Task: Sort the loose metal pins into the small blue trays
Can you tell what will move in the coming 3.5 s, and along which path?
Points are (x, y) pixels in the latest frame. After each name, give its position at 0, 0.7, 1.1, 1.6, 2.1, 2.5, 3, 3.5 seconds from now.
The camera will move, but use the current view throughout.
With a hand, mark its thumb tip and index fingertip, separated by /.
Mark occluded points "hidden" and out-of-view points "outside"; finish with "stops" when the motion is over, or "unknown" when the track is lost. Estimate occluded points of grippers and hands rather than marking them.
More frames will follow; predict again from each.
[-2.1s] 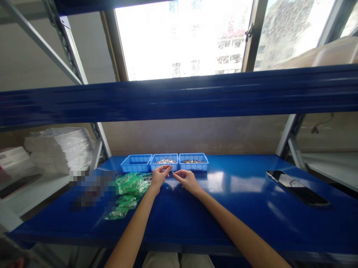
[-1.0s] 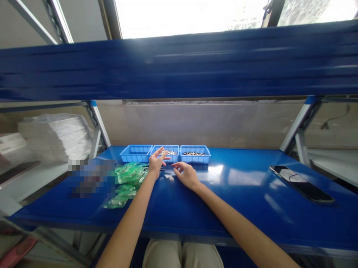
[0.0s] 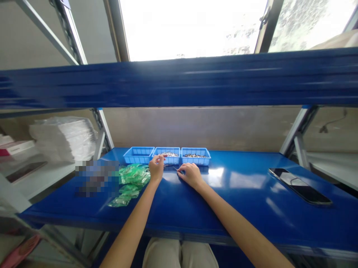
small metal pin: (175, 169) (178, 167) (180, 163) (184, 159) hidden hidden hidden hidden
left hand: (162, 156)/(168, 157) (176, 168)/(177, 168) (180, 164)/(179, 166) (172, 167)/(175, 168) (168, 166)/(174, 166) (167, 166)/(170, 166) (173, 168)/(172, 169) (178, 163)/(177, 162)
right hand: (179, 172)/(177, 173) (180, 168)/(180, 168) (182, 161)/(182, 163) (183, 160)/(184, 162) (180, 156)/(181, 150) (186, 155)/(185, 153) (185, 160)/(184, 157) (181, 161)/(181, 163)

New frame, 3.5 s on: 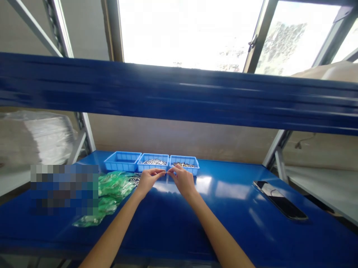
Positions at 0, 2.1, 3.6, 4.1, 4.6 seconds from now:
small metal pin: (167, 172) hidden (166, 179) (171, 177) (169, 181)
left hand: (166, 172)/(164, 172) (171, 197)/(167, 207) (158, 190)/(158, 184) (157, 195)/(159, 190) (161, 193)/(162, 189)

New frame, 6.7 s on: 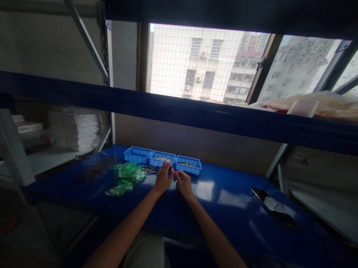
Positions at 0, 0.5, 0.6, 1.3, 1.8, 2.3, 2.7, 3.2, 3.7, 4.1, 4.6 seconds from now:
small metal pin: hidden hidden hidden hidden (175, 182) (169, 166) (172, 169) (169, 168) (177, 164) hidden hidden
left hand: (172, 169)/(173, 171) (173, 177)/(173, 173) (172, 178)/(173, 174) (170, 181)/(171, 176) (173, 183)/(173, 181) (169, 164)/(166, 159) (170, 173)/(170, 174) (168, 166)/(167, 167) (164, 167)/(165, 165) (151, 160)/(152, 158) (162, 167)/(164, 167)
right hand: (175, 172)/(173, 176) (181, 171)/(177, 173) (180, 171)/(176, 174) (182, 175)/(178, 176) (179, 180)/(175, 183) (170, 166)/(169, 171) (175, 165)/(173, 169) (171, 169)/(170, 173) (176, 165)/(175, 166) (171, 161)/(172, 157) (158, 179)/(159, 177)

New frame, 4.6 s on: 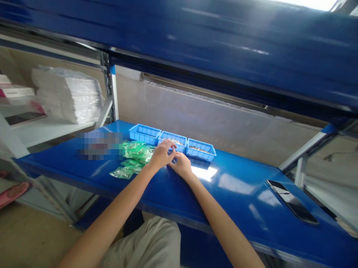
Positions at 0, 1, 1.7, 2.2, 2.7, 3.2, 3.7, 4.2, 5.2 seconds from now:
small metal pin: hidden (178, 152) (178, 149) (175, 149) (183, 146) hidden hidden hidden hidden
left hand: (173, 150)/(176, 149) (177, 154)/(176, 158) (177, 155)/(176, 156) (174, 147)/(172, 148) (167, 148)/(168, 146) (165, 148)/(169, 144) (164, 154)/(169, 151) (169, 157)/(172, 155) (168, 154)/(172, 154)
right hand: (167, 161)/(168, 159) (181, 149)/(179, 150) (181, 149)/(177, 150) (178, 150)/(176, 151) (184, 148)/(181, 148) (184, 146)/(183, 140) (176, 159)/(172, 154) (178, 157)/(176, 154) (176, 157)/(176, 158)

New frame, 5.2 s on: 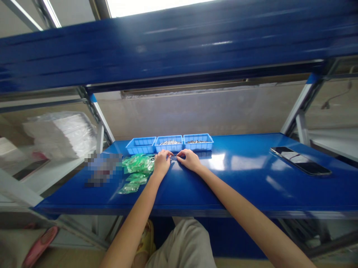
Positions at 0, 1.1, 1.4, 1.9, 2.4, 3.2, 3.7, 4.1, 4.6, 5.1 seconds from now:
small metal pin: (175, 156) (176, 150) (174, 149) (178, 146) (182, 142) hidden hidden hidden hidden hidden
left hand: (169, 157)/(173, 156) (174, 150)/(174, 152) (170, 147)/(173, 148) (177, 156)/(178, 155) (172, 154)/(174, 153) (168, 154)/(172, 152) (170, 156)/(174, 152) (174, 159)/(177, 156) (172, 157)/(176, 156) (174, 155)/(175, 154)
right hand: (178, 157)/(178, 158) (179, 147)/(178, 151) (176, 149)/(176, 152) (179, 145)/(178, 148) (183, 141)/(181, 144) (177, 159)/(175, 155) (177, 159)/(176, 158) (178, 157)/(178, 157) (177, 157)/(179, 158) (178, 150)/(177, 151)

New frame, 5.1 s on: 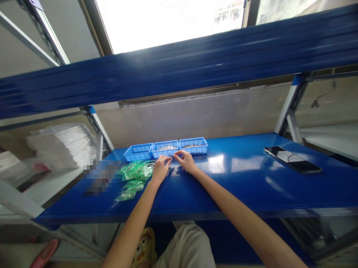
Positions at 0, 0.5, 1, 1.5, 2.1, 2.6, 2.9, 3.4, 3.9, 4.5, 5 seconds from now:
small metal pin: (172, 156) (169, 156) (176, 148) (177, 149) hidden hidden hidden hidden hidden hidden hidden
small metal pin: hidden hidden hidden hidden hidden (170, 162) (172, 157) (171, 158) (175, 154) hidden hidden
left hand: (171, 160)/(172, 160) (167, 154)/(167, 154) (168, 156)/(166, 153) (164, 157)/(164, 152) (171, 165)/(171, 159) (170, 162)/(170, 156) (172, 162)/(171, 159) (168, 159)/(169, 157) (162, 161)/(167, 157) (161, 164)/(162, 162) (167, 164)/(168, 164)
right hand: (174, 155)/(174, 156) (171, 157)/(171, 158) (177, 148)/(175, 149) (177, 149)/(178, 149) (177, 153)/(176, 152) (173, 162)/(173, 162) (174, 156)/(174, 157) (174, 158)/(174, 158) (174, 154)/(175, 154) (174, 155)/(172, 149) (174, 164)/(173, 161)

